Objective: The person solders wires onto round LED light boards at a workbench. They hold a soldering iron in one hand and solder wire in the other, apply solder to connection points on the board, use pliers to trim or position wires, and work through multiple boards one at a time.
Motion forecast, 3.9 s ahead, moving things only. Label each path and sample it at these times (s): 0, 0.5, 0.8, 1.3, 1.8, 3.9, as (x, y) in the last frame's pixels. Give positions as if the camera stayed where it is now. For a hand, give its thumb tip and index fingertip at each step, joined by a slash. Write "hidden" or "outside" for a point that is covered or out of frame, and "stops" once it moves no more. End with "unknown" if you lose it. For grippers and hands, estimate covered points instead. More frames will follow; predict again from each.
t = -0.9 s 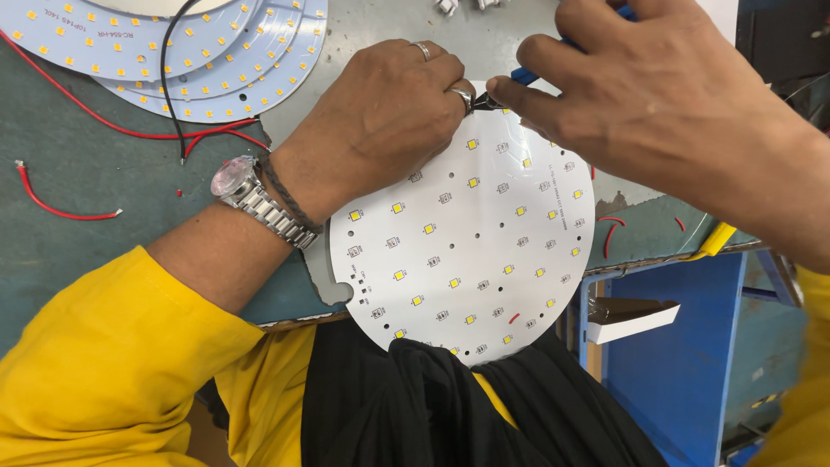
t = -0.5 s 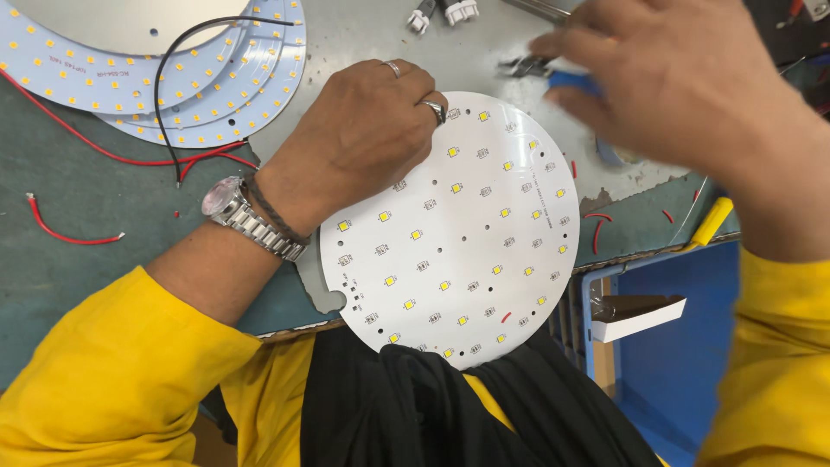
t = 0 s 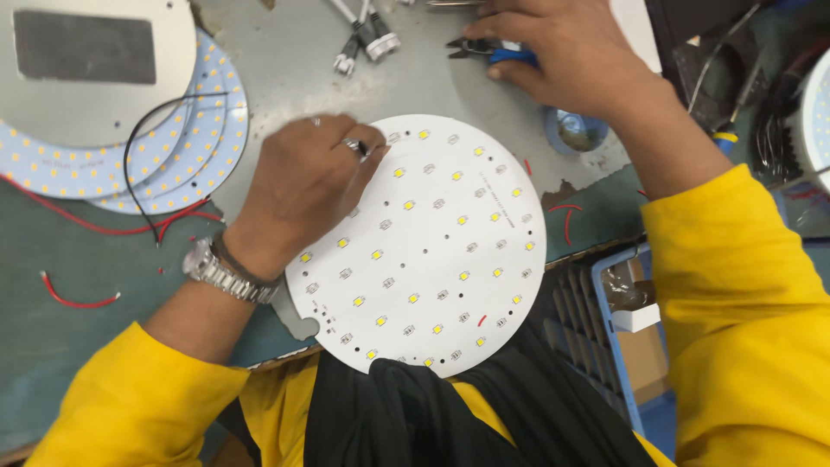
blue-handled wire cutters: (499, 53) (511, 67) stops
small blue flux cup: (576, 128) (576, 128) (565, 150) (531, 173) (571, 165) (601, 119)
left hand: (379, 152)/(372, 149) (458, 181)/(449, 178) (502, 206)/(487, 205) (485, 224)/(474, 225) (480, 205)/(472, 200) (415, 160)/(411, 161)
right hand: (495, 77)/(479, 37) (553, 181)/(625, 70) (537, 179)/(623, 103) (510, 201)/(601, 148) (540, 193)/(663, 134) outside

